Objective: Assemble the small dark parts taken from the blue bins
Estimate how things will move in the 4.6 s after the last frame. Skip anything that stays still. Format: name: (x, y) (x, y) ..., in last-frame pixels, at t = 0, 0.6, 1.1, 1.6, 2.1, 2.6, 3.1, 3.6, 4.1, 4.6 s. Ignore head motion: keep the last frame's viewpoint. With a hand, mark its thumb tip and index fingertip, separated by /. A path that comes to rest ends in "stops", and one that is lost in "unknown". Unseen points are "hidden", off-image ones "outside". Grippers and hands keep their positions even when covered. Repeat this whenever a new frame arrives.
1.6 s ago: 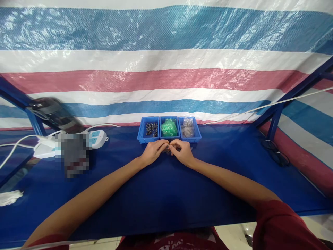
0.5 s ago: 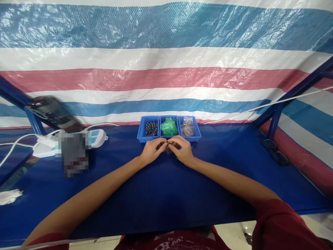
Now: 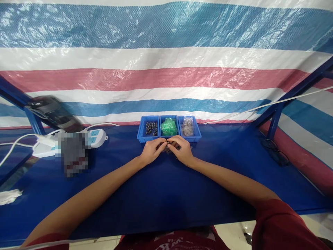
left hand: (166, 144)/(167, 143) (166, 144)/(167, 145) (168, 144)/(166, 148) (166, 144)/(167, 144) (166, 143)/(167, 145) (167, 143)/(167, 147) (167, 143)/(166, 148) stops

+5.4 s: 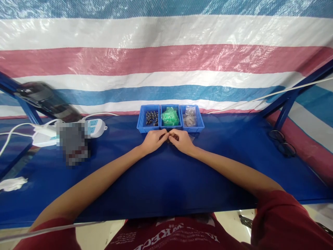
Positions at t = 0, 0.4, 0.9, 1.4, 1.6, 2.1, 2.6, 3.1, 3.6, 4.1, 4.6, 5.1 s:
left hand: (169, 134)/(165, 140) (168, 134)/(165, 140) (169, 134)/(166, 139) (169, 134)/(165, 139) (169, 134)/(165, 139) (169, 135)/(165, 139) (169, 134)/(167, 138) (167, 133)/(168, 133) stops

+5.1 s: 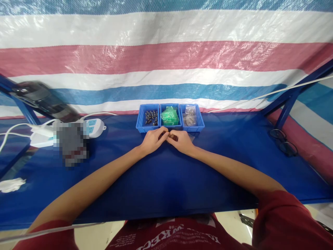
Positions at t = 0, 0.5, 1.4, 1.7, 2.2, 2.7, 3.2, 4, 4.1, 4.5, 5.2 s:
left hand: (168, 134)/(168, 134) (168, 133)/(168, 135) (167, 133)/(167, 134) (167, 134)/(168, 133) (166, 132)/(167, 132) (167, 133)/(168, 132) (164, 131)/(166, 130) stops
right hand: (167, 138)/(172, 141) (167, 138)/(172, 142) (167, 137)/(170, 140) (168, 135)/(169, 137) (169, 135)/(169, 136) (169, 135)/(169, 137) (168, 135)/(168, 138) (168, 135)/(168, 138) (168, 135)/(169, 138) (169, 135)/(168, 136) (166, 137)/(165, 136)

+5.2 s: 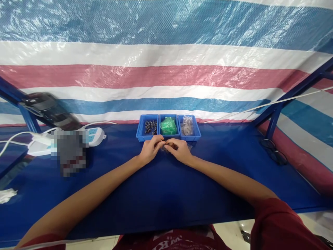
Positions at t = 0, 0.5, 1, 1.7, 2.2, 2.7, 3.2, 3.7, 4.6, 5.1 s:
small dark part: (165, 142) (165, 142) (167, 141) (151, 123) hidden hidden hidden hidden hidden hidden
small clear bag of brownish parts: (164, 149) (164, 149) (164, 149) (164, 149) (164, 149) (164, 149) (172, 146) (171, 146) (168, 141) (171, 138)
left hand: (163, 142)/(163, 140) (164, 143)/(164, 140) (165, 144)/(168, 141) (151, 123)/(151, 122) (155, 132)/(156, 130) (163, 141)/(163, 141) (169, 150)/(168, 145) (168, 148)/(169, 143) (165, 143)/(166, 142) (166, 141)/(167, 140)
right hand: (166, 146)/(164, 145) (165, 147)/(164, 147) (170, 142)/(167, 145) (170, 142)/(167, 146) (170, 142)/(168, 147) (180, 147)/(180, 143) (181, 150)/(181, 147) (179, 149)/(179, 148) (169, 142)/(169, 144) (172, 141)/(170, 142)

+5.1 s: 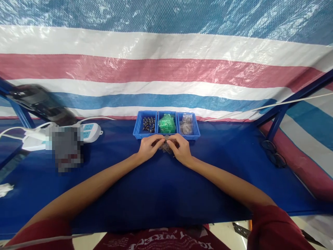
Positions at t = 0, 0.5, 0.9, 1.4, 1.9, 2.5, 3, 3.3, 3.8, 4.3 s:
small clear bag of brownish parts: (166, 145) (167, 141) (165, 147) (166, 150) (165, 149) (164, 150) stops
left hand: (164, 141)/(165, 139) (163, 140)/(164, 140) (163, 141)/(165, 140) (164, 143)/(166, 141) (164, 143)/(166, 141) (163, 142)/(166, 142) (164, 144)/(165, 143) (163, 141)/(165, 140) (163, 141)/(165, 140) (165, 139)/(162, 146)

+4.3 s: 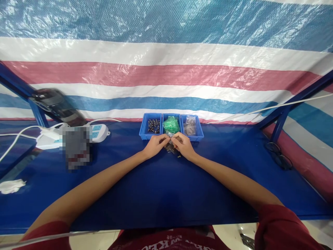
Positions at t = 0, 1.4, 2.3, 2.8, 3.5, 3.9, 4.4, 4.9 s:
left hand: (170, 139)/(167, 146) (170, 140)/(168, 146) (170, 140)/(168, 146) (171, 140)/(168, 146) (170, 140)/(168, 146) (171, 140)/(168, 146) (171, 142)/(170, 142) (168, 138)/(168, 139)

